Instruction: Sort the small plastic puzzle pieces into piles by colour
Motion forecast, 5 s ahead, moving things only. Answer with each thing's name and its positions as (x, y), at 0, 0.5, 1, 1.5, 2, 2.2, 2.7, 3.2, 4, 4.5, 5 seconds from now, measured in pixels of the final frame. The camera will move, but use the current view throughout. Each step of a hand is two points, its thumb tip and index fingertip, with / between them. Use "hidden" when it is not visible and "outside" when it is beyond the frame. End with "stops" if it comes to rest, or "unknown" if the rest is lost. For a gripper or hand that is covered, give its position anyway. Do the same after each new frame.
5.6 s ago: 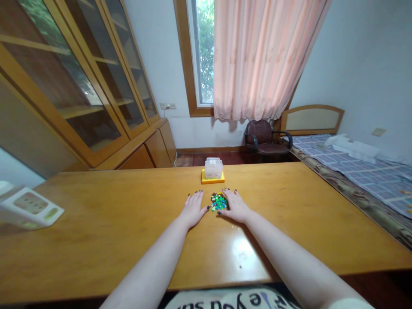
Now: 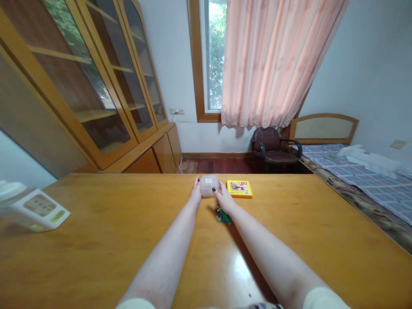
yellow puzzle box: (239, 188) (239, 188) (239, 188) (239, 188) (239, 188) (239, 188) (239, 188) (239, 188) (239, 188) (239, 188) (253, 184)
clear plastic tray: hidden (210, 191) (211, 191) (226, 188) (227, 189) (227, 189) (227, 189) (227, 189) (227, 189) (228, 185) (230, 183)
clear plastic tray: hidden (190, 199) (191, 199) (211, 194) (214, 194) (211, 192) (211, 192) (211, 192) (211, 192) (212, 185) (213, 184)
clear plastic tray: hidden (190, 195) (192, 195) (211, 190) (213, 190) (212, 189) (193, 189) (192, 191) (187, 193) (194, 185) (196, 184)
small clear tray with white contents: (209, 181) (188, 189) (191, 191) (211, 186) (215, 186) (212, 186) (193, 185) (176, 194) (166, 197) stops
left hand: (200, 179)/(200, 176) (183, 186)/(186, 184) (188, 192)/(181, 188) (209, 187)/(203, 182) (213, 198)/(218, 179) (207, 193)/(212, 179) (191, 195)/(193, 181) (182, 200)/(177, 181) (200, 207)/(200, 192) (210, 199)/(208, 185) unknown
right hand: (213, 189)/(216, 179) (191, 200)/(194, 184) (216, 194)/(221, 186) (230, 198)/(231, 188) (232, 198)/(232, 189) stops

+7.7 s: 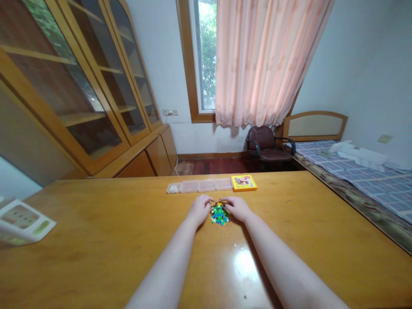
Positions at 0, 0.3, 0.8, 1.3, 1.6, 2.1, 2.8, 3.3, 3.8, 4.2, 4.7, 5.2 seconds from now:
left hand: (206, 204)/(213, 202) (210, 208)/(216, 206) (210, 210)/(216, 205) (209, 208)/(215, 204) (207, 207)/(212, 208) (203, 205)/(210, 206) (205, 206)/(206, 206) (207, 205)/(208, 208) (209, 206)/(214, 205) (214, 211)/(218, 209) stops
right hand: (225, 206)/(220, 202) (227, 206)/(223, 206) (226, 203)/(223, 205) (223, 209)/(217, 205) (223, 205)/(219, 201) (227, 200)/(223, 196) (226, 200)/(222, 198) (225, 207)/(219, 205) (228, 202)/(222, 204) (224, 202)/(225, 209) (225, 199)/(227, 207) (225, 198)/(226, 206)

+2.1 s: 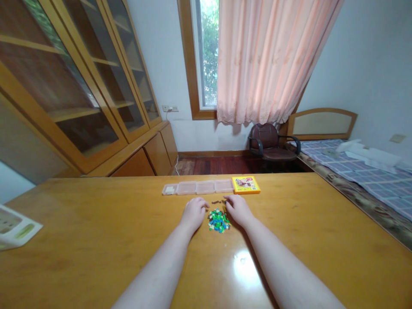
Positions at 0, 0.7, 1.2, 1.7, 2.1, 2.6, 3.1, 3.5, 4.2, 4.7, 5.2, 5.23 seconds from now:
left hand: (202, 209)/(209, 209) (204, 209)/(205, 209) (206, 209)/(207, 212) (208, 210)/(214, 209) (213, 216)/(218, 214) (213, 216)/(219, 211) (212, 216)/(218, 213) (207, 211)/(213, 211) (206, 210)/(213, 209) (215, 219)/(224, 212) (230, 241)/(231, 217) (230, 241)/(230, 217)
right hand: (228, 203)/(224, 199) (227, 203)/(223, 201) (226, 211)/(219, 208) (228, 206)/(223, 208) (224, 205)/(225, 214) (225, 203)/(227, 212) (225, 201)/(226, 209) (223, 205)/(224, 212) (221, 212)/(216, 209) (227, 200)/(224, 202) (229, 199)/(228, 207) (229, 199)/(228, 207)

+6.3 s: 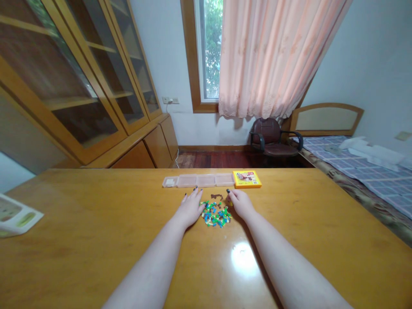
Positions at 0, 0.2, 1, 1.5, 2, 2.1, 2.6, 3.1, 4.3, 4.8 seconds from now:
left hand: (202, 203)/(202, 191) (191, 199)/(200, 196) (199, 202)/(205, 197) (197, 201)/(202, 200) (196, 201)/(202, 198) (195, 200)/(200, 195) (191, 201)/(195, 203) (194, 201)/(201, 197) (197, 202)/(204, 198) (206, 204)/(207, 195)

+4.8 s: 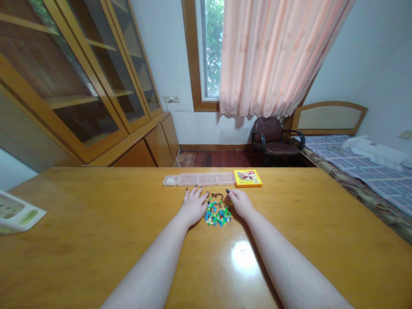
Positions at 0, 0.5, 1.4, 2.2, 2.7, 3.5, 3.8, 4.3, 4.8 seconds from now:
left hand: (207, 202)/(208, 194) (208, 203)/(210, 198) (208, 203)/(214, 199) (208, 206)/(216, 203) (205, 203)/(212, 201) (205, 203)/(210, 206) (206, 204)/(213, 206) (210, 208)/(217, 211) (217, 216)/(226, 207)

